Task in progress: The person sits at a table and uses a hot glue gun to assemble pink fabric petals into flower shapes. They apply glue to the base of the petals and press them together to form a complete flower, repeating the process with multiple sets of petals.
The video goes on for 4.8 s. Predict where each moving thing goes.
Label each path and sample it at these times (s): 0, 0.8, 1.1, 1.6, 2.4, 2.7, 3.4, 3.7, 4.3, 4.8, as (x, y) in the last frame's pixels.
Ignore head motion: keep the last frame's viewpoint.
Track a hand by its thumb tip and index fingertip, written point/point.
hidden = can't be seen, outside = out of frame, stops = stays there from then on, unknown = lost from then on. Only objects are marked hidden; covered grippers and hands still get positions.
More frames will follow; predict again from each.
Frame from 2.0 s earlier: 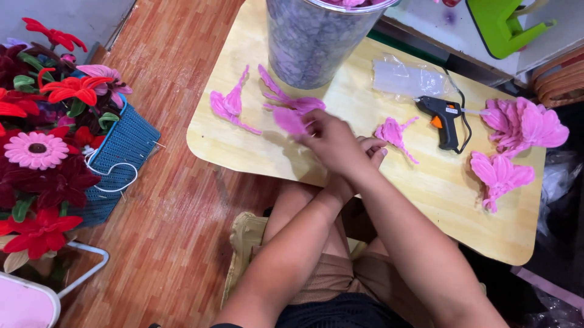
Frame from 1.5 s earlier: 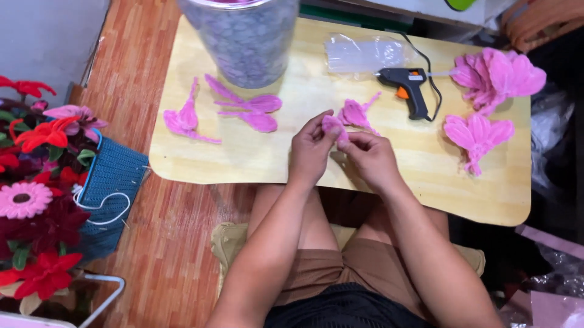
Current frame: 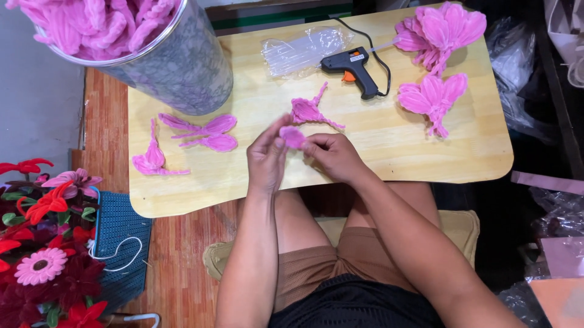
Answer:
black hot glue gun: (352, 66) (352, 66) (352, 64) (358, 62) (367, 108) (387, 97) (376, 99) (358, 108) (346, 115) (346, 113)
clear bag of glue sticks: (303, 52) (303, 52) (303, 52) (303, 52) (303, 52) (294, 53) (260, 56) (266, 57) stops
pink petal with stem: (292, 138) (287, 126) (274, 114) (274, 110) (268, 99) (332, 25) (283, 28) (293, 106) (299, 115) (300, 116)
left hand: (284, 136)/(283, 118) (302, 137)/(300, 132) (286, 132)/(284, 126) (289, 130)/(285, 122) (277, 120)/(280, 117) (326, 53)/(330, 58) (287, 56)/(291, 59) (296, 132)/(300, 130) (303, 139)/(307, 140) (304, 139)/(307, 140)
right hand: (302, 146)/(299, 151) (301, 141)/(300, 129) (343, 88)/(357, 65) (356, 91)/(365, 68) (340, 117)/(354, 106) (355, 103)/(371, 97) (345, 108)/(365, 102) (339, 119)/(350, 111) (338, 124)/(346, 112) (338, 123)/(345, 112)

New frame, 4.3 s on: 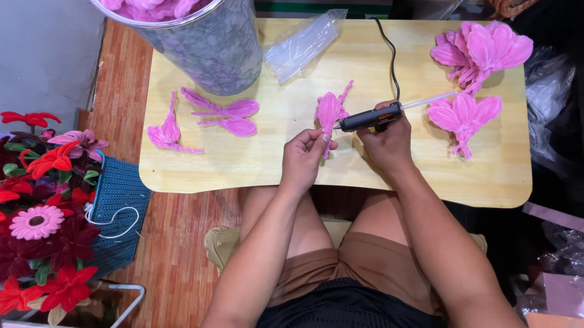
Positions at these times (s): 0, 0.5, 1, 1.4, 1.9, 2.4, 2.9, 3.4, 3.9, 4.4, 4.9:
black hot glue gun: (372, 118) (373, 117) (374, 115) (384, 85) (380, 79) stops
pink petal with stem: (328, 111) (329, 112) (330, 113) (331, 111) (316, 106) (296, 105) (305, 106) (313, 109) stops
pink petal with stem: (334, 111) (334, 111) (334, 111) (334, 111) (334, 111) (338, 99) (339, 108) stops
left hand: (328, 136)/(331, 138) (329, 136)/(331, 138) (328, 137)/(331, 139) (329, 137)/(331, 136) (316, 133)/(318, 131) (305, 128)/(304, 126) (313, 130)/(311, 127) (319, 134)/(317, 130) (315, 131)/(317, 129) (320, 133)/(321, 130) (321, 135)/(320, 130)
right hand: (364, 127)/(376, 116) (364, 126)/(374, 116) (362, 123)/(376, 115) (370, 104)/(403, 90) (359, 109)/(357, 99) (342, 114)/(344, 109) (330, 129)/(332, 127) (328, 129)/(332, 128) (326, 129)/(330, 126) (326, 129)/(330, 126) (321, 128)/(325, 123)

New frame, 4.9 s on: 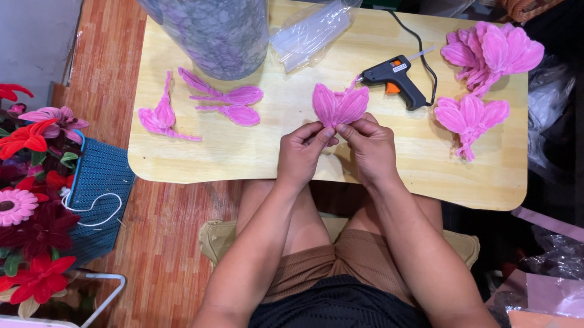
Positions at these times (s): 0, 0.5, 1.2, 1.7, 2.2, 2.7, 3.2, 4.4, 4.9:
black hot glue gun: (393, 76) (393, 76) (395, 72) (401, 67) (379, 106) (380, 108) (371, 115) stops
pink petal with stem: (324, 104) (324, 106) (313, 100) (295, 95) (293, 93) (302, 91) (305, 93) stops
pink petal with stem: (352, 106) (353, 108) (340, 100) (319, 91) (316, 89) (325, 86) (328, 89) stops
left hand: (330, 129)/(329, 125) (333, 131)/(335, 139) (323, 126)/(329, 136) (309, 119)/(317, 120) (308, 118)/(314, 117) (320, 114)/(326, 114) (317, 116)/(324, 116) stops
right hand: (332, 123)/(336, 118) (331, 127)/(334, 120) (378, 101)/(400, 78) (402, 94)/(423, 63) (357, 116)/(371, 117) (357, 119)/(372, 118) (359, 124)/(377, 112) (361, 121)/(376, 111) (362, 119)/(377, 110)

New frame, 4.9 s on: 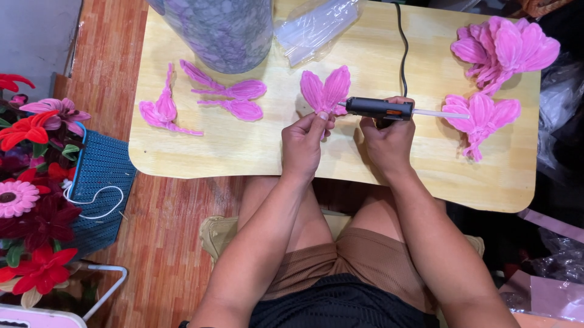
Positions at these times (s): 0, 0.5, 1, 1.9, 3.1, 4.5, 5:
black hot glue gun: (380, 109) (385, 108) (403, 40) (407, 28) (402, 52) stops
pink petal with stem: (312, 90) (304, 88) (299, 89) (299, 88) (301, 91) (313, 93) (314, 97)
pink petal with stem: (337, 87) (327, 83) (322, 85) (322, 84) (326, 84) (338, 89) (340, 91)
pink petal with stem: (338, 105) (338, 105) (338, 105) (338, 105) (375, 102) (365, 111) (366, 112)
left hand: (325, 114)/(331, 116) (318, 113)/(326, 115) (313, 114)/(323, 116) (314, 114)/(322, 116) (318, 114)/(323, 111) (325, 118)/(331, 127) (331, 121)/(332, 133)
right hand: (368, 117)/(384, 108) (388, 95)/(401, 101) (389, 63)/(408, 41) (401, 47)/(429, 20) (358, 114)/(360, 113) (344, 122)/(344, 122) (342, 123)/(344, 119)

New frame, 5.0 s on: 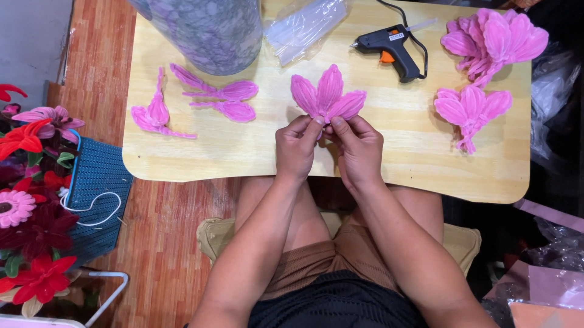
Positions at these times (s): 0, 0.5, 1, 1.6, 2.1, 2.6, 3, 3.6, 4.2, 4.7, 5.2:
pink petal with stem: (304, 94) (303, 93) (307, 96) (307, 100) (307, 97) (307, 94) (305, 95) (308, 97) (310, 95) (314, 98) (318, 98)
pink petal with stem: (329, 87) (328, 86) (331, 90) (331, 89) (332, 87) (333, 86) (332, 87) (333, 89) (336, 91) (339, 97) (343, 97)
pink petal with stem: (348, 106) (348, 104) (352, 103) (354, 104) (352, 105) (352, 104) (352, 105) (355, 104) (355, 107) (355, 116) (356, 116)
left hand: (322, 118)/(323, 130) (320, 114)/(322, 130) (324, 121)/(327, 136) (331, 121)/(332, 138) (330, 117)/(334, 134) (326, 116)/(330, 122) (327, 117)/(328, 125) (328, 120)/(333, 128) stops
right hand: (334, 119)/(335, 115) (334, 118)/(335, 114) (339, 116)/(340, 115) (339, 117)/(340, 114) (336, 118)/(337, 115) (336, 118)/(336, 116) (334, 119)/(336, 115) (337, 116)/(338, 114) (340, 120)/(344, 112) (377, 111)/(374, 101) (378, 106)/(374, 105)

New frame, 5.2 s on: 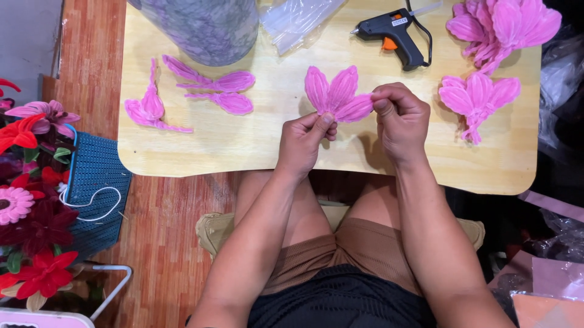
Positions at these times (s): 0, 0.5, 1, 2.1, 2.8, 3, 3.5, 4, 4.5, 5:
pink petal with stem: (317, 88) (322, 90) (315, 87) (308, 82) (326, 79) (318, 84) (314, 85) (359, 80) (382, 88) (383, 89)
pink petal with stem: (343, 87) (348, 91) (342, 86) (331, 81) (349, 79) (341, 83) (338, 84) (385, 81) (404, 90) (407, 91)
pink petal with stem: (356, 108) (361, 112) (358, 105) (346, 98) (361, 99) (355, 101) (354, 102) (399, 100) (417, 108) (419, 109)
bunch of three loose pink petals: (219, 87) (219, 87) (219, 87) (203, 88) (234, 87) (259, 99) stops
small stack of pink three-petal flowers: (478, 98) (478, 98) (478, 98) (478, 98) (478, 98) (478, 98) (478, 98) (478, 98) (479, 98) (486, 119)
left hand: (329, 115)/(335, 121) (332, 119)/(338, 130) (327, 115)/(333, 123) (300, 106)/(305, 113) (330, 102)/(334, 110) (327, 109)/(331, 117) (326, 112)/(331, 122) (369, 107)/(373, 117) (389, 116)/(396, 122) (391, 116)/(396, 126)
right hand: (379, 97)/(376, 95) (363, 77)/(358, 60) (354, 121)/(359, 101) (207, 123)/(211, 108) (231, 114)/(219, 90) (195, 170)/(175, 139) (325, 185)/(325, 175) (488, 138)/(502, 126) (469, 106)/(511, 100) (472, 131)/(482, 119)

